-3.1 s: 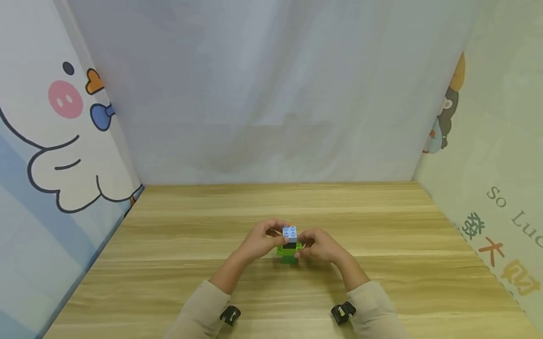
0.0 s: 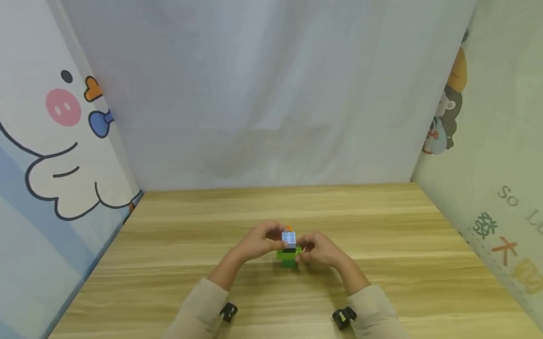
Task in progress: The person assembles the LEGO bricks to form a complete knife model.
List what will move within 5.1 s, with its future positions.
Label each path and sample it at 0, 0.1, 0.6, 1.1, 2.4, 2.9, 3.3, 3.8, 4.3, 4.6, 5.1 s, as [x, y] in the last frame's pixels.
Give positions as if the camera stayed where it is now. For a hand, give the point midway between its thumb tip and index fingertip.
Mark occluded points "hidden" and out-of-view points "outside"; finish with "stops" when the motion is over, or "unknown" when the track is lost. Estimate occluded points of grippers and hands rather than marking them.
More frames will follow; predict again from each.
orange curved brick: [289, 229] [289, 229] [289, 229] [289, 229] [289, 229] [288, 229] [291, 225] [296, 222] [302, 218] [300, 220] [297, 222]
left hand: [284, 235] [284, 234] [278, 245] stops
right hand: [290, 248] [291, 248] [290, 248] [289, 248] [290, 227] [287, 229] [289, 223] [295, 219] [300, 215] [300, 218] [296, 220]

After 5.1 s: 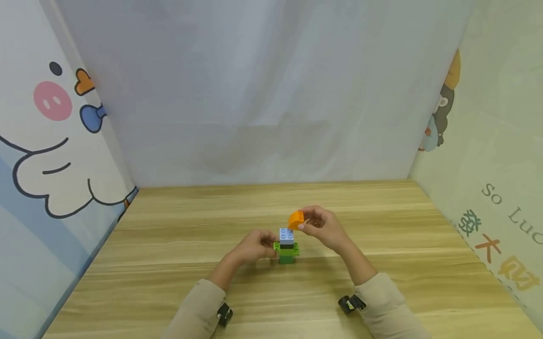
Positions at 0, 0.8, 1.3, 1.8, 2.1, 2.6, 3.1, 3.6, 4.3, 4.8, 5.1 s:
light blue square brick: [287, 236] [286, 240] [287, 241] [287, 242] [287, 242] [286, 242] [286, 241] [287, 234] [287, 222] stops
orange curved brick: [296, 219] [288, 226] [287, 227] [287, 229] [287, 230] [287, 230] [287, 229] [287, 222] [288, 211] stops
green and black brick knife handle assembly: [287, 251] [286, 251] [287, 252] [286, 252] [287, 252] [286, 252] [286, 252] [286, 249] [287, 241] stops
left hand: [275, 244] [275, 244] [275, 244] [275, 245] [275, 245] [275, 245] [275, 245] [274, 239] [277, 224] stops
right hand: [294, 217] [287, 223] [286, 224] [287, 226] [285, 225] [285, 227] [286, 226] [286, 217] [288, 209] stops

